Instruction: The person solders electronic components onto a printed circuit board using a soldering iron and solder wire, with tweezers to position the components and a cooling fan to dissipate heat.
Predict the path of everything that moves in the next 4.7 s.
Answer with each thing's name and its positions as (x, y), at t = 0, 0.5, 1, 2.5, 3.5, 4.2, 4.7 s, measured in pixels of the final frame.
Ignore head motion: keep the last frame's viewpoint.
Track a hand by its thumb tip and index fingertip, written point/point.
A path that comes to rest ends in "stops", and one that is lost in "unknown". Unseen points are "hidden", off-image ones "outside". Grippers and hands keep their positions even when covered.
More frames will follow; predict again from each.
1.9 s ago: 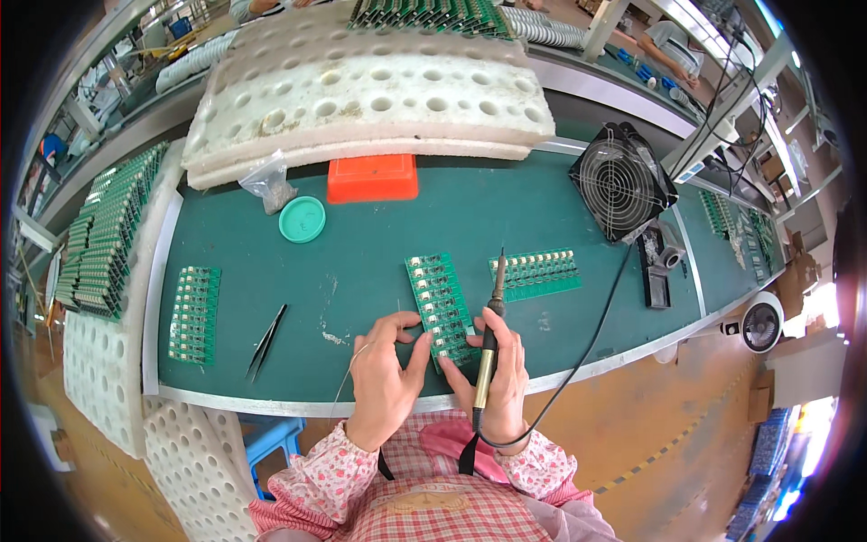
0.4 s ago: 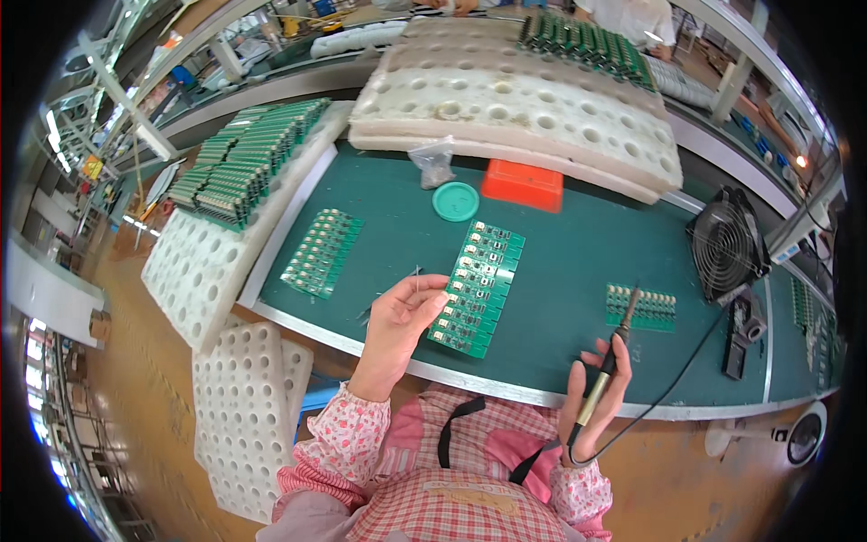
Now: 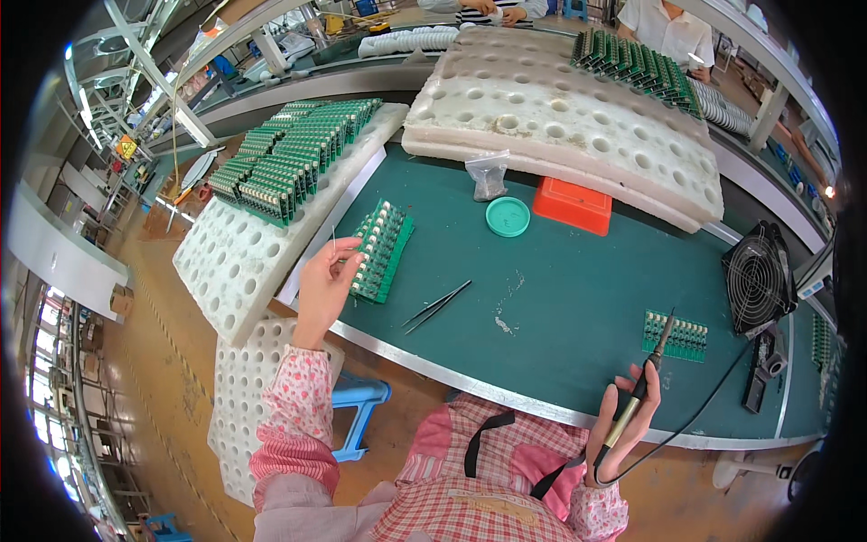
soldering iron: (645, 379) (667, 365) (656, 348) (632, 373) (586, 368) stops
green circuit board panel: (675, 336) (675, 336) (625, 340) (567, 371) (563, 369) stops
black tweezers: (438, 305) (438, 305) (438, 305) (438, 305) (447, 322) (469, 345) (468, 346)
thin solder wire: (333, 249) (437, 285) (557, 324) (507, 382) (442, 321) (472, 329) (473, 330)
left hand: (358, 259)/(357, 244) (330, 273)/(325, 259) (601, 363)/(602, 318) (547, 408)/(529, 401) (460, 342)/(463, 326) (484, 348)/(495, 337) (483, 350)/(494, 339)
right hand: (616, 391)/(650, 363) (643, 373)/(670, 345) (625, 373)/(653, 340) (601, 402)/(609, 397) (550, 401)/(572, 358) stops

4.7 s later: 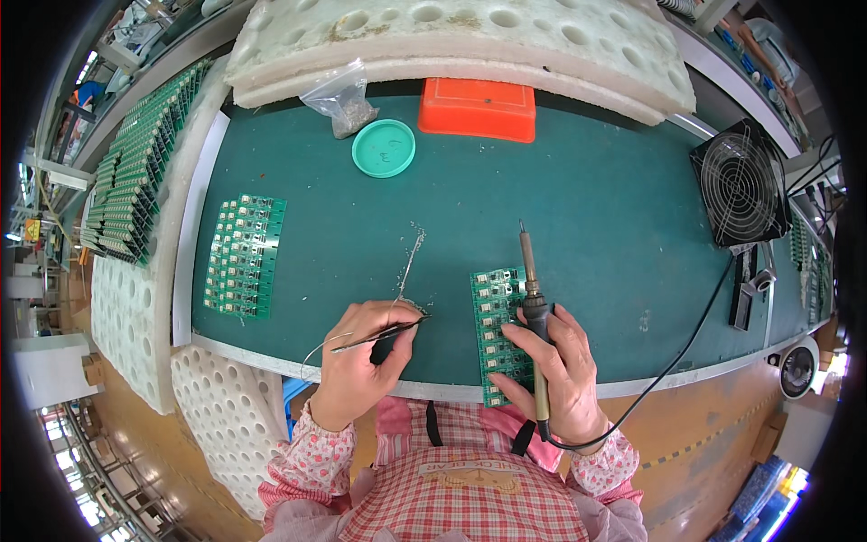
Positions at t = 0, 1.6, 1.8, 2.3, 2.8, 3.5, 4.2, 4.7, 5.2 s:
soldering iron: (536, 322) (578, 328) (591, 350) (594, 350) (614, 335) (613, 331) (566, 350) (543, 366) (579, 358)
black tweezers: (381, 335) (440, 302) (448, 301) stops
thin solder wire: (382, 310) (448, 286) stops
left hand: (403, 330)/(410, 317) (462, 302)/(468, 284) (466, 295)/(472, 284) (467, 293)/(472, 283) (465, 297)/(475, 279) (467, 296)/(473, 283) (465, 303)/(477, 278) stops
right hand: (497, 375)/(512, 326) (542, 348)/(561, 323) (577, 352)/(585, 341) (586, 356)/(588, 344) (614, 371)/(622, 339) (615, 368)/(624, 330) (541, 341)/(553, 333) (515, 352)/(528, 338) (571, 367)/(577, 344)

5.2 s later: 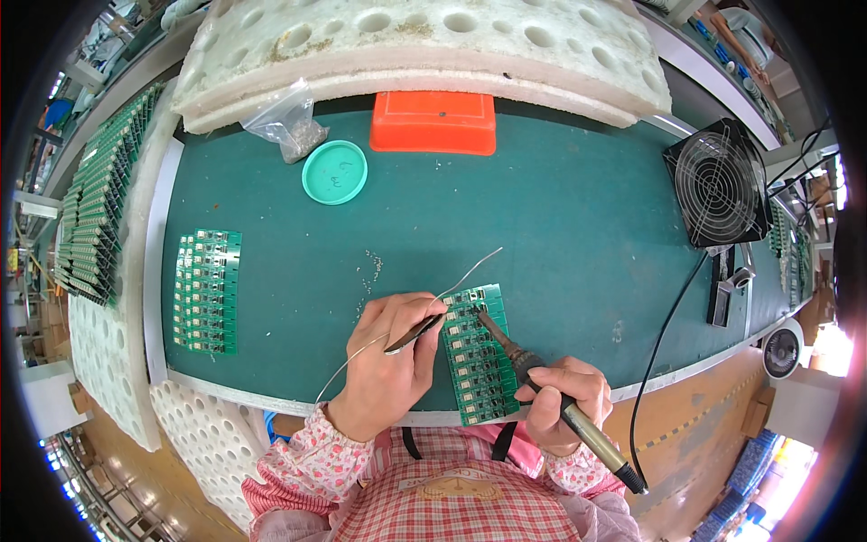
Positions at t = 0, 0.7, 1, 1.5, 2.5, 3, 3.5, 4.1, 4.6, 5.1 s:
soldering iron: (547, 383) (560, 380) (563, 380) (563, 381) stops
black tweezers: (415, 333) (331, 331) (319, 337) (347, 354) (362, 363) (362, 363) (407, 342) (409, 343) stops
thin solder wire: (413, 314) (328, 311) (319, 319) (348, 339) (368, 342) (369, 341) (408, 324) (412, 325) stops
left hand: (432, 327)/(439, 303) (354, 327)/(354, 316) (347, 333)/(343, 324) (368, 347)/(368, 335) (384, 349)/(388, 339) (384, 350)/(389, 340) (429, 332)/(433, 323) unknown
right hand: (539, 396)/(546, 367) (563, 391)/(564, 368) (566, 386)/(566, 364) (566, 392)/(566, 367) (557, 393)/(563, 373) (557, 394)/(563, 374) (553, 393)/(559, 374) (552, 395)/(558, 376) (565, 394)/(571, 373) (560, 392)/(566, 373)

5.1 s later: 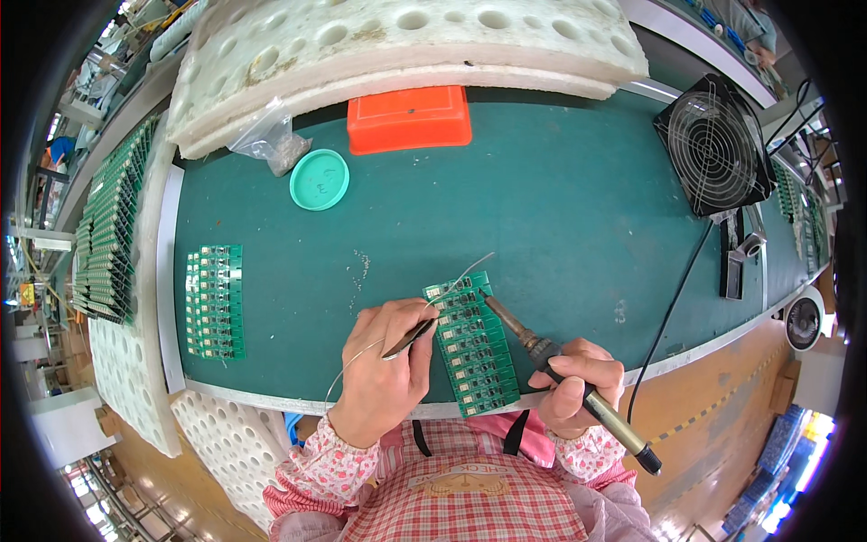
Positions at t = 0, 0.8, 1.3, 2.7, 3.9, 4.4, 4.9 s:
soldering iron: (562, 371) (563, 371) (563, 370) (567, 368) (571, 356) (541, 367) (518, 382)
black tweezers: (409, 337) (373, 339) (373, 339) (401, 342) (403, 341) stops
thin solder wire: (410, 318) (377, 317) (378, 319) (408, 321) stops
left hand: (422, 326)/(428, 314) (394, 329)/(394, 318) (393, 327)/(396, 318) (422, 325)/(426, 314) stops
right hand: (555, 378)/(561, 358) (559, 380)/(565, 359) (557, 379)/(563, 359) (570, 387)/(575, 362) (583, 385)/(586, 351) (517, 357)/(524, 349) (494, 377)/(506, 361)

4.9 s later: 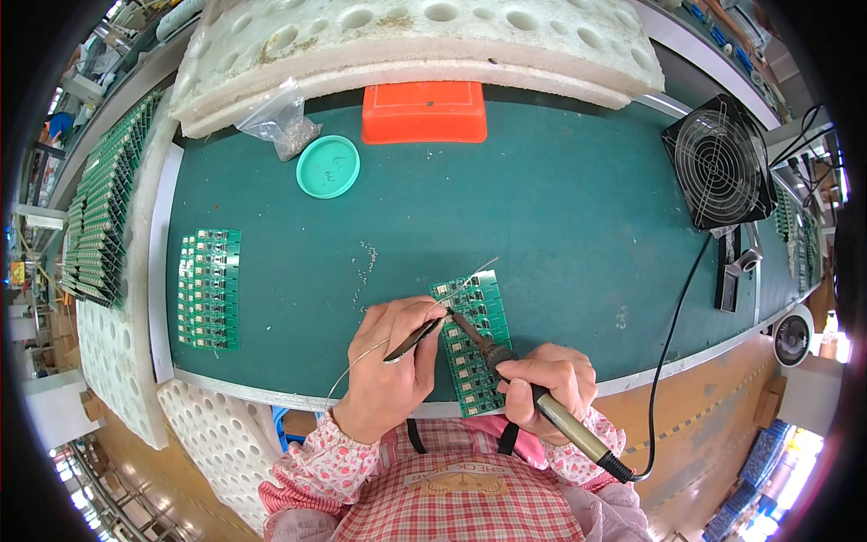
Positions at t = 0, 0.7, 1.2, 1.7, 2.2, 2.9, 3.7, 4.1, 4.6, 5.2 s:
soldering iron: (526, 383) (559, 380) (565, 378) (564, 379) (565, 379) (560, 381) (561, 381) (563, 382) (580, 376) (579, 370)
black tweezers: (413, 339) (406, 340) (344, 342) (360, 350) (361, 351) (404, 348) (411, 350) (416, 348) stops
thin solder wire: (416, 317) (408, 318) (349, 326) (363, 332) (366, 333) (408, 330) (416, 330) stops
left hand: (430, 324)/(438, 310) (424, 327)/(429, 312) (370, 335)/(371, 326) (382, 339)/(386, 330) (383, 336)/(387, 329) (430, 337)/(434, 325) stops
right hand: (503, 378)/(513, 362) (547, 378)/(555, 363) (560, 382)/(563, 360) (558, 380)/(563, 358) (562, 382)/(563, 361) (552, 378)/(557, 363) (547, 379)/(558, 367) (548, 381)/(558, 368) (579, 413)/(590, 372) (575, 420)/(591, 368)

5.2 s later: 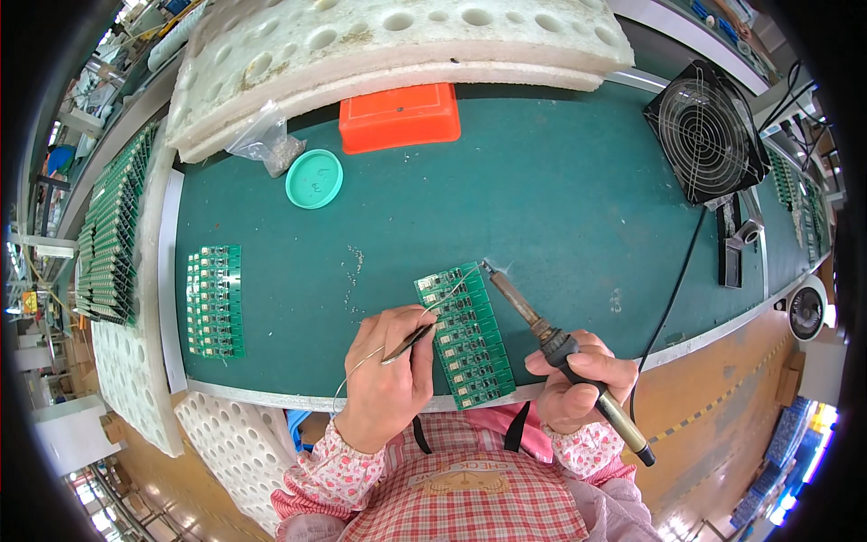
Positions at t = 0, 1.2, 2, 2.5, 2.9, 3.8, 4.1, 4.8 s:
soldering iron: (565, 356) (541, 374) (547, 376) (540, 377) (534, 377) (515, 387) (531, 385) (546, 372)
black tweezers: (409, 343) (395, 351) (389, 358) (396, 351) (404, 343) (404, 343) (407, 342) (346, 352)
thin solder wire: (410, 325) (397, 331) (398, 334) (401, 330) (407, 323) (407, 323) (408, 322) (349, 336)
left hand: (420, 331)/(425, 320) (411, 340)/(414, 321) (411, 342)/(416, 328) (421, 339)/(424, 324) (423, 334)/(426, 317) (420, 330)/(425, 320) (420, 330)/(426, 320) (373, 345)/(372, 336)
right hand: (564, 407)/(579, 354) (525, 372)/(531, 362) (530, 372)/(538, 358) (520, 370)/(526, 361) (504, 371)/(512, 361) (490, 377)/(497, 370) (510, 377)/(518, 368) (529, 362)/(536, 353)

